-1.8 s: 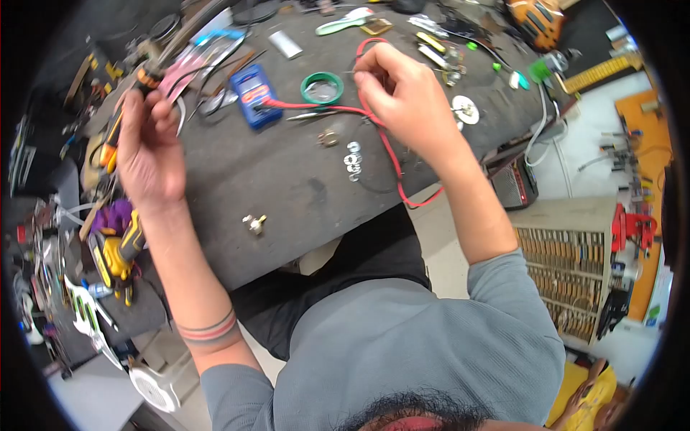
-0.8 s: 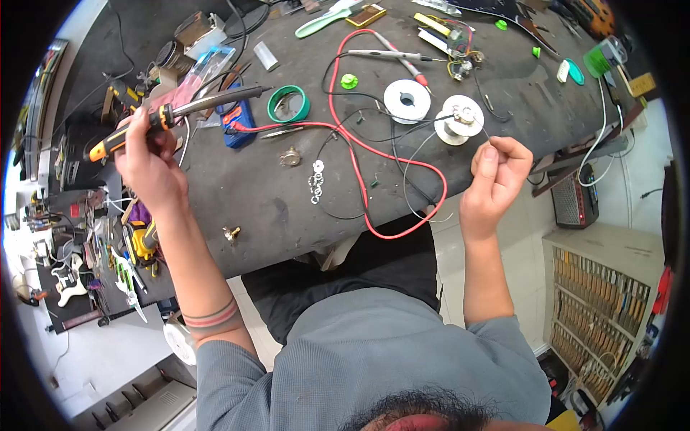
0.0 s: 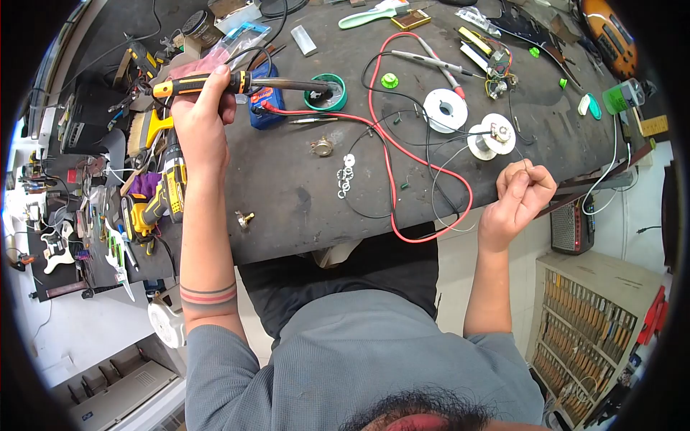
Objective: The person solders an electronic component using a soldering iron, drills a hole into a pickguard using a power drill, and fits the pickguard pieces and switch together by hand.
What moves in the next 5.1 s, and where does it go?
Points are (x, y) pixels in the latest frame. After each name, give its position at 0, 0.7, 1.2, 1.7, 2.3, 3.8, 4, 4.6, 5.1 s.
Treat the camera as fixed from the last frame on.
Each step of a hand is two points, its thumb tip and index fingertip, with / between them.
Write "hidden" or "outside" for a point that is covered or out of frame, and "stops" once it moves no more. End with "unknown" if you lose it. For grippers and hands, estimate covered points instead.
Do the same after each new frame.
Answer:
soldering iron with black and orange handle: (247, 82) (246, 84) (245, 84) (219, 90) (240, 75) (249, 63) (249, 63) (212, 74) (231, 68)
left hand: (221, 68)/(224, 80) (217, 72)/(222, 81) (218, 71)/(222, 73) (188, 83)/(197, 90) (217, 54)/(219, 62) (227, 44)/(230, 57) (227, 44)/(230, 57) (179, 61)/(188, 67) (189, 91)/(213, 77)

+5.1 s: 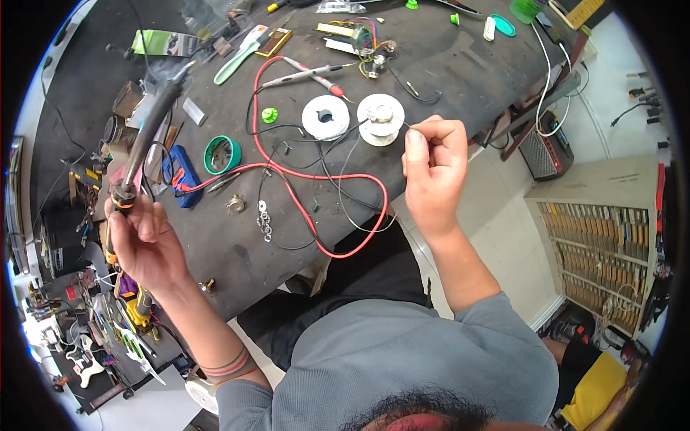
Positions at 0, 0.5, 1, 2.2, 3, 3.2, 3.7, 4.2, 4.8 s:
soldering iron with black and orange handle: (127, 187) (219, 173) (237, 167) (244, 162) stops
left hand: (109, 218)/(118, 201) (174, 199)/(184, 183) (192, 182)/(205, 177) (201, 177)/(216, 170) stops
right hand: (406, 134)/(418, 136) (403, 138)/(413, 135) (395, 139)/(411, 136) stops

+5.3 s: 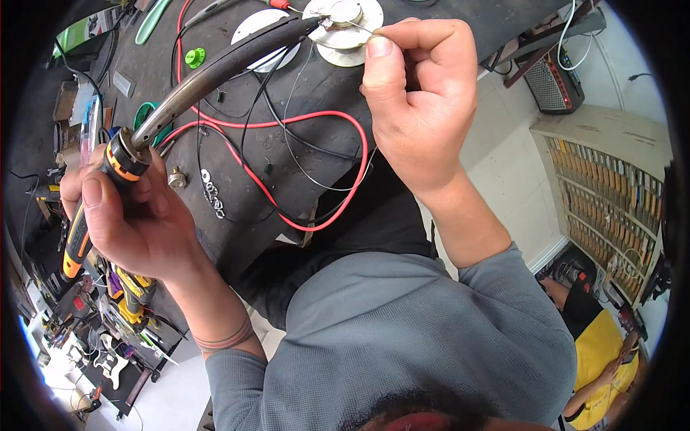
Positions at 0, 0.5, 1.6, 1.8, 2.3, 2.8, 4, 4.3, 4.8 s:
soldering iron with black and orange handle: (138, 142) (138, 142) (138, 142) (138, 142) (102, 161) (103, 176) (187, 233) (210, 230) (213, 221)
thin silver solder wire: (371, 32) (371, 32) (373, 34) (374, 33) (375, 37) (376, 45) (363, 42) (362, 43) (356, 41)
left hand: (87, 188)/(100, 182) (87, 190)/(102, 181) (88, 190)/(103, 182) (82, 192)/(103, 180) (63, 205)/(83, 195) (67, 216)/(76, 197) (184, 313)/(152, 294) (207, 317)/(163, 287) (202, 301)/(157, 286)
right hand: (369, 48)/(388, 37) (366, 48)/(386, 36) (370, 49)/(392, 37) (372, 49)/(395, 37) (377, 51)/(399, 42) (381, 56)/(403, 47) (361, 53)/(388, 47) (361, 53)/(386, 47) (356, 52)/(380, 46)

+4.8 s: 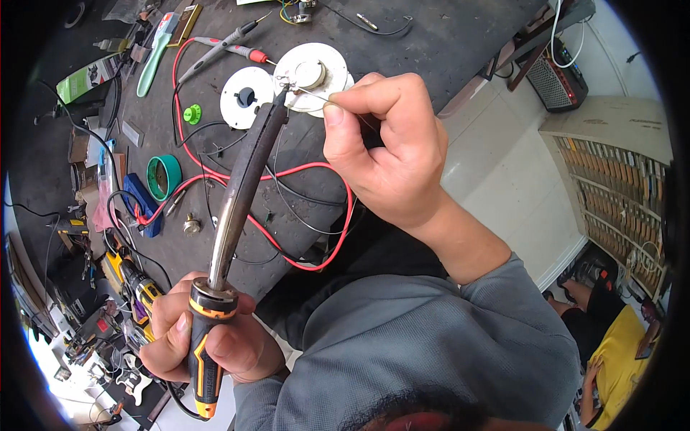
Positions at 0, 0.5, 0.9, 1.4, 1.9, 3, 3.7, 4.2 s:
soldering iron with black and orange handle: (218, 280) (217, 280) (217, 281) (216, 279) (217, 278) (209, 286) (182, 292) (189, 287)
left hand: (212, 342)/(179, 328) (220, 346)/(171, 319) (217, 350)/(174, 323) (213, 342)/(177, 323) (212, 340)/(179, 322) (208, 355)/(169, 325) (166, 350)/(165, 327) (168, 344)/(166, 322)

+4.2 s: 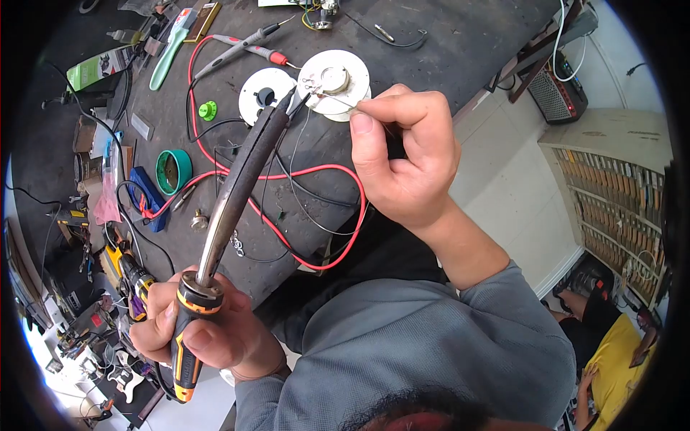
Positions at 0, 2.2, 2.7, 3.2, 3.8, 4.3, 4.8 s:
thin silver solder wire: (351, 108) hidden (351, 127) (388, 119) stops

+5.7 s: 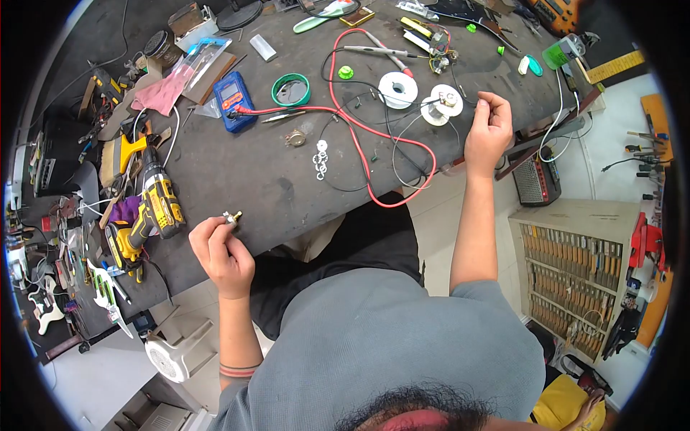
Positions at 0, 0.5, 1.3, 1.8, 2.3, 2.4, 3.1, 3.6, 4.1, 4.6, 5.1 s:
silver potentiometer with black wire: (447, 99) (447, 99) (447, 99) (447, 99) (450, 85) (456, 72) (243, 236) (234, 246) (241, 188) (234, 171) (225, 297)
left hand: (223, 235)/(228, 226) (222, 236)/(227, 228) (221, 237)/(227, 228) (224, 237)/(228, 227) (224, 237)/(228, 229) (224, 237)/(227, 229) (236, 287)/(225, 271) (224, 296)/(227, 289) (247, 310)/(252, 306) (261, 315)/(265, 304) (210, 325)/(192, 301)
right hand: (483, 100)/(479, 96) (480, 100)/(478, 96) (479, 99)/(477, 96) (452, 114)/(454, 91) (449, 93)/(451, 80) (454, 84)/(456, 68) (241, 254)/(205, 190) (233, 261)/(220, 247) (235, 209)/(222, 198) (209, 214)/(191, 193) (215, 300)/(215, 297)

